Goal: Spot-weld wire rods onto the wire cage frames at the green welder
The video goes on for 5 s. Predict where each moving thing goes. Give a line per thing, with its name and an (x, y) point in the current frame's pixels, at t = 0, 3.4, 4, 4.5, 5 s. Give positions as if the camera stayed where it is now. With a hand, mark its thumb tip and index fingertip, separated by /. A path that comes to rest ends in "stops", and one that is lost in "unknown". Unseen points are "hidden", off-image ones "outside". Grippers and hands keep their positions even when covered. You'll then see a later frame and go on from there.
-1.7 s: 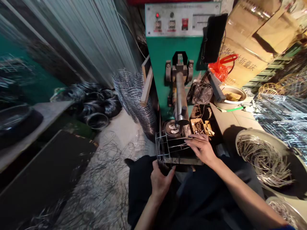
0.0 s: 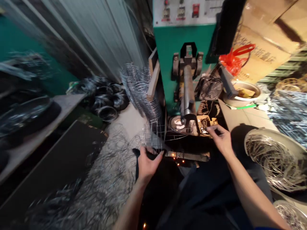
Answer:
wire cage frame: hidden hidden (172, 157) (180, 153) (180, 145)
curved wire rod: hidden (302, 142) (201, 153) (197, 152) (194, 146)
right hand: (208, 129)/(209, 132) outside/(304, 150) (219, 153)/(225, 162) (211, 149)/(222, 156) (205, 143)/(217, 149)

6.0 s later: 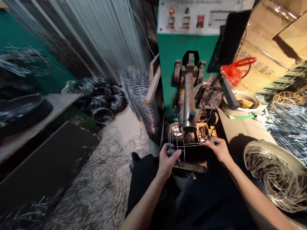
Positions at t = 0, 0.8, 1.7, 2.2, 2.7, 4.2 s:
wire cage frame: (180, 144) (181, 142) (181, 140) (179, 143) (177, 147) (181, 151)
curved wire rod: hidden hidden hidden hidden outside (192, 146)
right hand: (205, 141)/(215, 147) (205, 136)/(216, 143) (262, 168)/(265, 168) (255, 170)/(257, 172) outside (202, 145)/(213, 151)

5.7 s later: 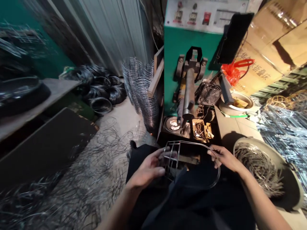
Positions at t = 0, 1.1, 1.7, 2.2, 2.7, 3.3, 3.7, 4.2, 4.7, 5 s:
wire cage frame: (185, 161) (178, 140) (179, 135) (181, 134) (182, 135) (179, 132) (179, 132) (179, 129) (184, 157) (185, 185)
curved wire rod: (192, 142) (188, 136) (188, 131) (189, 130) hidden hidden hidden hidden hidden hidden
left hand: (165, 169)/(170, 149) (174, 147)/(169, 138) (176, 141)/(171, 133) (177, 138)/(173, 130) (177, 139)/(172, 132) (174, 133)/(170, 128) (175, 132)/(171, 127) (176, 130)/(172, 124) (172, 161)/(176, 161) (170, 163)/(170, 153)
right hand: (208, 152)/(210, 155) (199, 132)/(206, 137) (199, 127)/(205, 132) (200, 125)/(207, 131) (204, 135)/(206, 138) (193, 128)/(197, 133) (193, 127)/(198, 131) (193, 125)/(199, 129) (213, 145)/(209, 142) (190, 155)/(192, 160)

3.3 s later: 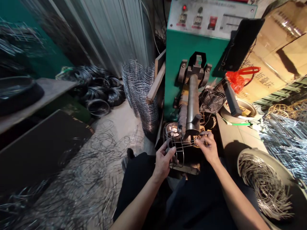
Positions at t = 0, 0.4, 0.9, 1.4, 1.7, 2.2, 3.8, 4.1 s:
wire cage frame: (180, 144) (180, 144) (181, 141) (186, 175) (186, 210) (186, 200) (185, 192) (182, 196)
left hand: (175, 147)/(171, 138) (176, 146)/(171, 137) (177, 143)/(173, 134) (171, 183)/(176, 180) (170, 183)/(169, 169) (177, 156)/(181, 153) (172, 144)/(172, 150) (170, 150)/(172, 153)
right hand: (196, 140)/(200, 146) (196, 138)/(202, 144) (196, 137)/(203, 142) (218, 161)/(213, 156) (192, 171)/(194, 176) (198, 160)/(195, 155) (195, 148)/(193, 145) (194, 151)/(191, 149)

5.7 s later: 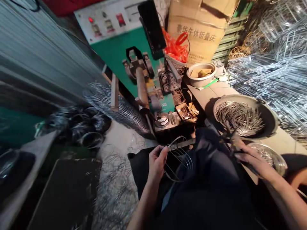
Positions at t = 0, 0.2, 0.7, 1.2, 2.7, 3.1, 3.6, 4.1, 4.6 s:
wire cage frame: (178, 160) (180, 162) (182, 160) (183, 165) (177, 161) (176, 162) (181, 165) (183, 166) (179, 161)
pliers: (231, 143) (202, 148) (188, 152) (192, 155) (227, 133) (228, 141) (228, 141) (228, 141) hidden
left hand: (168, 147)/(167, 154) (168, 148)/(166, 155) (172, 146)/(171, 153) (176, 152)/(175, 160) (168, 150)/(168, 144) (156, 139)/(158, 140) (160, 145)/(163, 143) (161, 147)/(164, 147) (157, 141)/(160, 141)
right hand: (234, 153)/(227, 146) (210, 157)/(205, 159) (189, 158)/(188, 160) (189, 161)/(189, 160) (222, 130)/(220, 128) (174, 134)/(171, 132) (178, 139)/(176, 136) (180, 139)/(179, 136) (176, 133)/(175, 130)

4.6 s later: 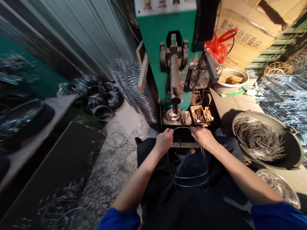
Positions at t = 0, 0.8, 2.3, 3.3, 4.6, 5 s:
wire cage frame: (188, 161) (184, 148) (187, 147) (184, 136) (168, 123) (166, 121)
left hand: (171, 134)/(173, 136) (166, 120)/(169, 121) (172, 150)/(174, 148) (184, 148)/(173, 142) (169, 139)/(159, 135) (168, 136)/(158, 134)
right hand: (192, 133)/(190, 129) (188, 118)/(188, 119) (204, 125)/(201, 124) unknown

